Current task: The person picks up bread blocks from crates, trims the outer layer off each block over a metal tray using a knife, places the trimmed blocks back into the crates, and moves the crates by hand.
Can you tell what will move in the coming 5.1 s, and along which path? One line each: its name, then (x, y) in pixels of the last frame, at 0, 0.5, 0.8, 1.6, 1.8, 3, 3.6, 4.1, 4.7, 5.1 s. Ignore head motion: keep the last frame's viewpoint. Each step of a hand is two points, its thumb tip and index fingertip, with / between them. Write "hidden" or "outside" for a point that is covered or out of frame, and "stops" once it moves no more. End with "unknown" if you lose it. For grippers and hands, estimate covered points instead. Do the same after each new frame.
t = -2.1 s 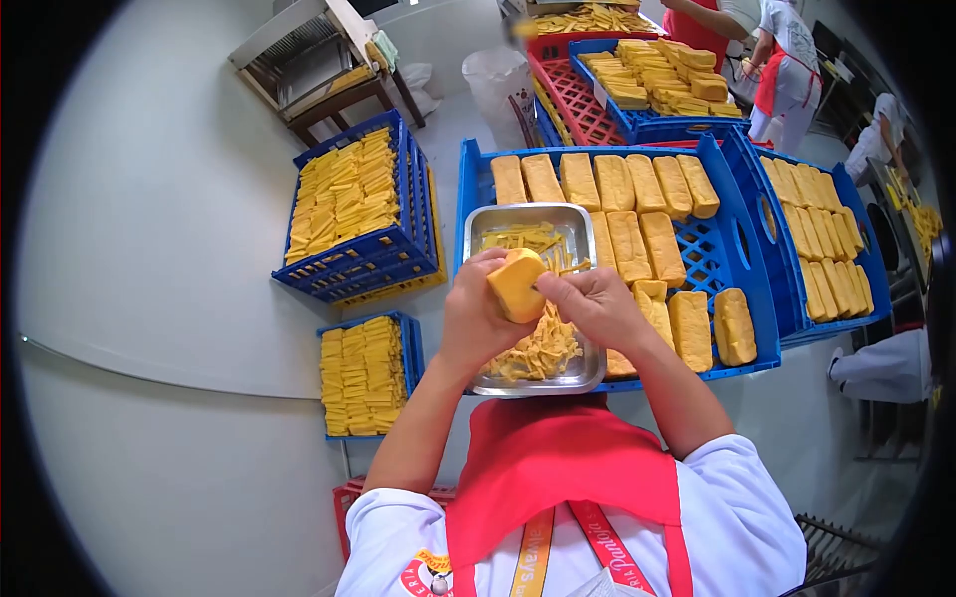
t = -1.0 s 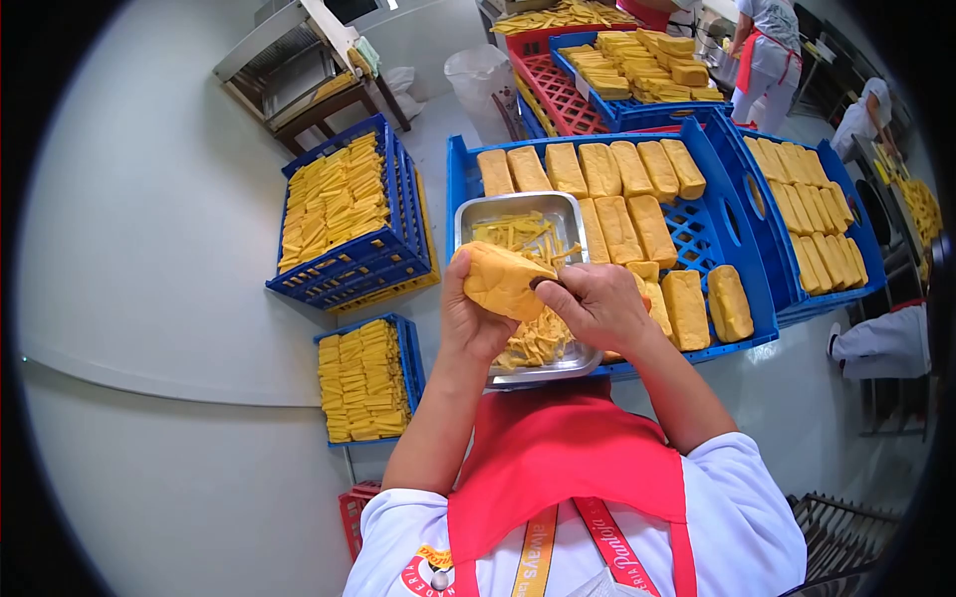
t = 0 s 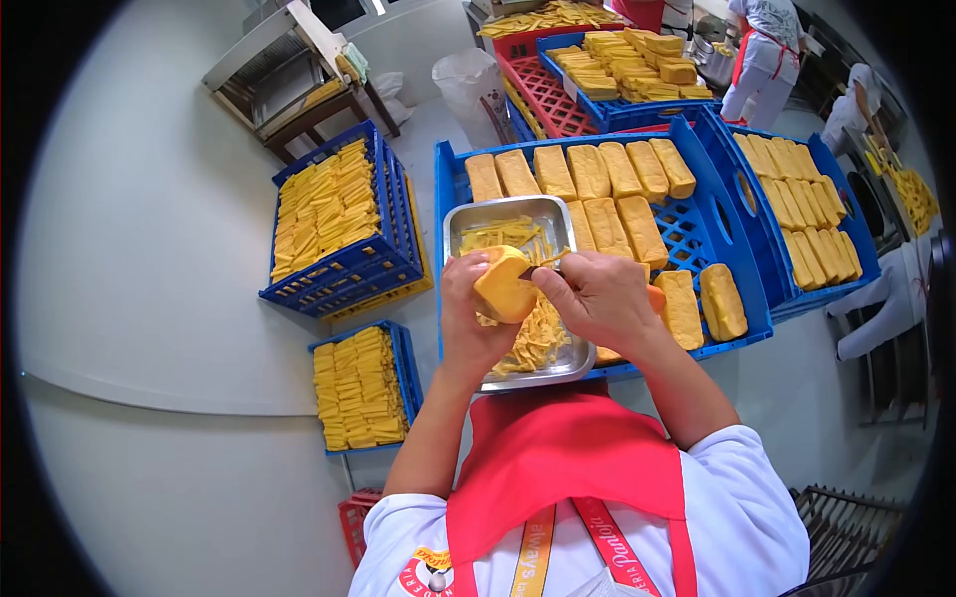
orange-handled knife: (553, 275) (583, 298) (628, 280) (801, 339) (801, 348) (548, 281) (547, 307) (530, 277) (631, 287) (636, 306)
yellow bread block: (505, 284) (474, 274) (551, 271) (678, 226) stops
yellow bread block: (721, 301) (721, 301) (721, 301) (724, 309) (716, 311) (495, 255) (471, 255) (491, 274) (496, 272) (516, 221)
left hand: (520, 302)/(486, 265) (493, 298)/(500, 283) (561, 301)/(588, 269) (714, 314)/(743, 312) (705, 311)/(739, 304) (502, 270)/(467, 233) (484, 241)/(449, 232) (458, 234)/(489, 241) (473, 234)/(494, 246) (541, 197)/(490, 190)
right hand: (539, 275)/(571, 292) (547, 334)/(581, 309) (603, 287)/(614, 255) (831, 298)/(801, 289) (824, 312)/(799, 315) (511, 317)/(559, 293) (514, 326)/(559, 316) (525, 279)/(558, 289) (524, 320)/(558, 309) (589, 338)/(622, 290)

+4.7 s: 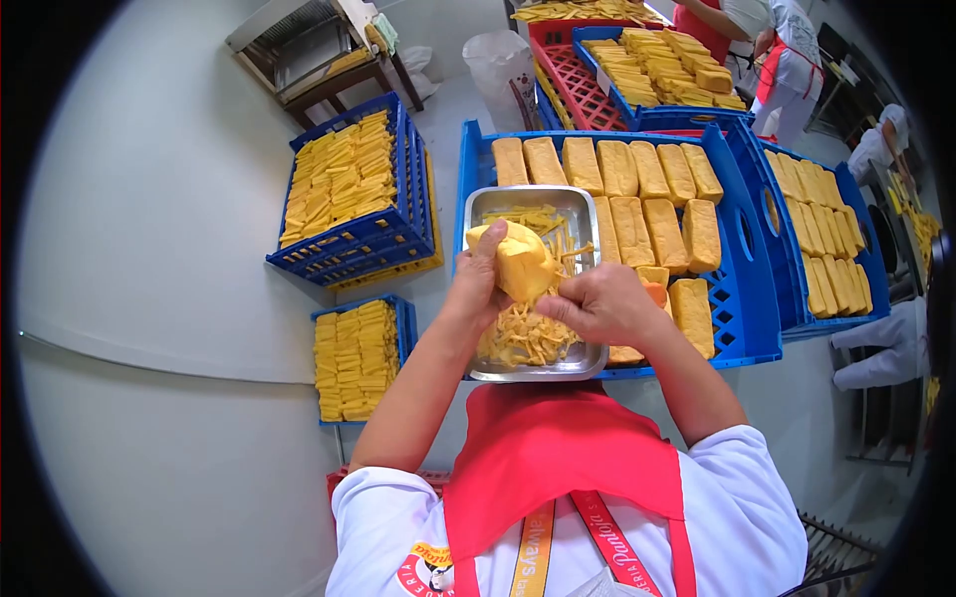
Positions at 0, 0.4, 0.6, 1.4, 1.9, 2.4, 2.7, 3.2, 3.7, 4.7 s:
orange-handled knife: (654, 294) (655, 313) (699, 303) (741, 355) (703, 234) (660, 247) (596, 283) (581, 288) (581, 276) (570, 273)
yellow bread block: (515, 260) (546, 210) (611, 214) (721, 319) stops
yellow bread block: (509, 161) (509, 161) (509, 161) (512, 156) (497, 119) (525, 245) (528, 283) (537, 286) (493, 265) (480, 263)
left hand: (498, 220)/(517, 234) (574, 190)/(520, 176) (652, 210)/(597, 170) (527, 175)/(498, 143) (504, 130)/(465, 91) (536, 279)/(520, 218) (535, 301)/(516, 253) (537, 298)/(530, 257) (511, 283)/(485, 242) (452, 247)/(468, 233)
right hand: (542, 314)/(577, 307) (605, 340)/(642, 294) (659, 310)/(695, 256) (721, 330)/(730, 330) (692, 246)/(712, 231) (668, 245)/(670, 261) (574, 273)/(602, 290) (553, 293)/(586, 310) (572, 285)/(603, 294) (571, 275)/(593, 292)

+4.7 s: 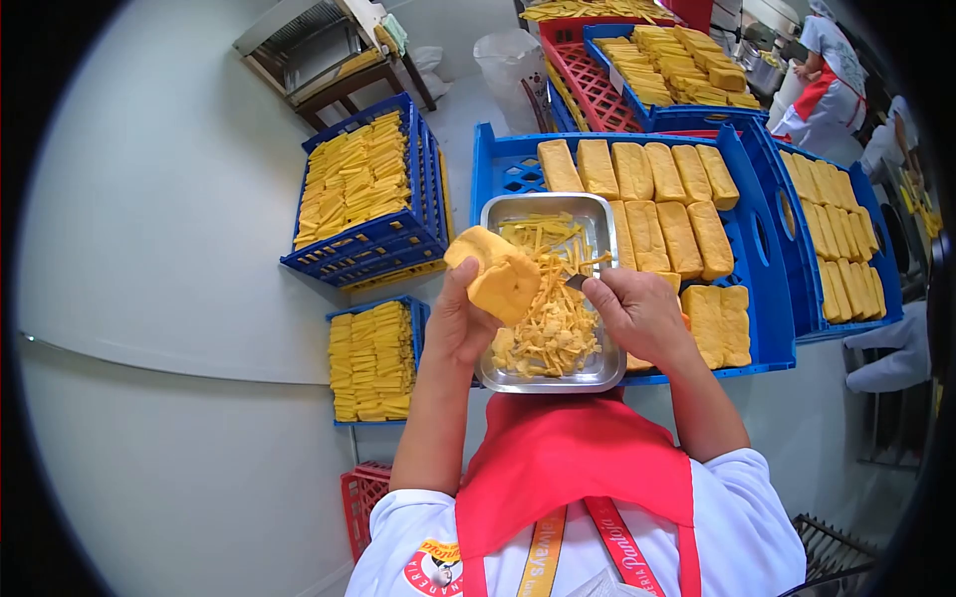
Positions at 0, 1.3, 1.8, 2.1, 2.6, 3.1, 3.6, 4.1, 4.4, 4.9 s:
orange-handled knife: (586, 284) (609, 304) (644, 317) (669, 321) (690, 304) (626, 259) (575, 279) (585, 302) (580, 297) (680, 325)
yellow bread block: (494, 275) (522, 276) (506, 142) (519, 181) (508, 171) stops
yellow bread block: (559, 166) (559, 166) (559, 166) (559, 166) (553, 162) (563, 244) (543, 276) (522, 267) (536, 283) (537, 275)
left hand: (467, 258)/(482, 242) (494, 242)/(512, 240) (528, 144)/(479, 104) (537, 174)/(512, 160) (566, 165)/(532, 135) (563, 254)/(565, 210) (557, 286)/(538, 251) (488, 241)/(514, 234) (499, 249)/(531, 248) (503, 246)/(527, 250)
right hand: (587, 286)/(609, 302) (578, 319)/(619, 314) (618, 323)/(646, 325) (648, 323)/(670, 334) (696, 307)/(689, 328) (640, 262)/(648, 281) (564, 288)/(590, 306) (586, 308)/(610, 321) (584, 296)/(606, 310) (560, 334)/(595, 329)

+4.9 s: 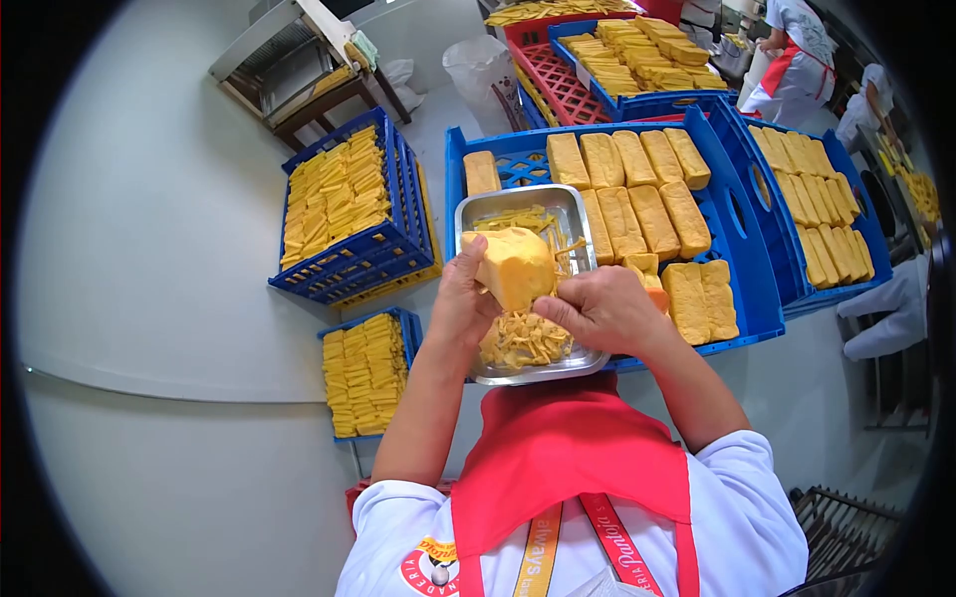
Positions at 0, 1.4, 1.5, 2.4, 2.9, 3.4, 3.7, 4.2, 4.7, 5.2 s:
orange-handled knife: (657, 298) (607, 302) (608, 306) (653, 258) (572, 265) (585, 305) (578, 306) (549, 276) (587, 305) (693, 299)
yellow bread block: (512, 266) (511, 142) (518, 134) (511, 166) stops
yellow bread block: (566, 161) (566, 161) (566, 161) (566, 165) (532, 266) (511, 260) (488, 258) (522, 284) (502, 266) (558, 142)
left hand: (476, 239)/(501, 243) (519, 127)/(470, 111) (530, 127)/(480, 98) (551, 138)/(561, 154) (505, 241)/(530, 243) (495, 250)/(481, 234) (509, 283)/(460, 224) (528, 294)/(514, 255) (509, 282)/(488, 235) (571, 139)/(547, 98)
right hand: (538, 318)/(573, 312) (573, 324)/(606, 303) (580, 323)/(609, 308) (657, 259)/(668, 282) (565, 270)/(593, 279) (553, 318)/(589, 313) (576, 304)/(605, 313) (551, 272)/(575, 288) (553, 331)/(590, 313) (689, 302)/(697, 314)

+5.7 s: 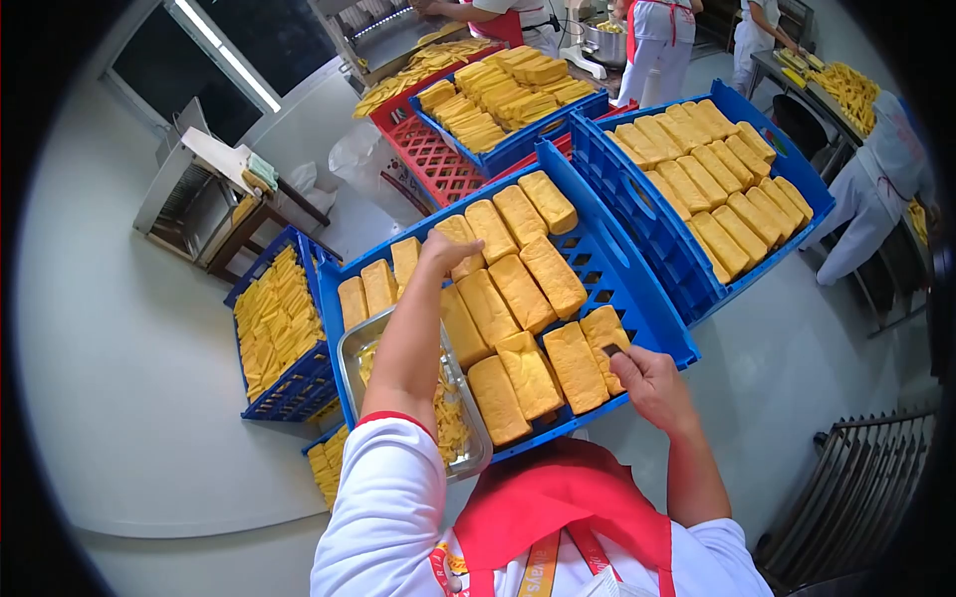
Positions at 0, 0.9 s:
orange-handled knife: (617, 354) (572, 303)
yellow bread block: (459, 245) (437, 234)
left hand: (480, 244)/(448, 244) (444, 249)/(426, 215)
right hand: (614, 357)/(620, 371) (569, 299)/(570, 320)

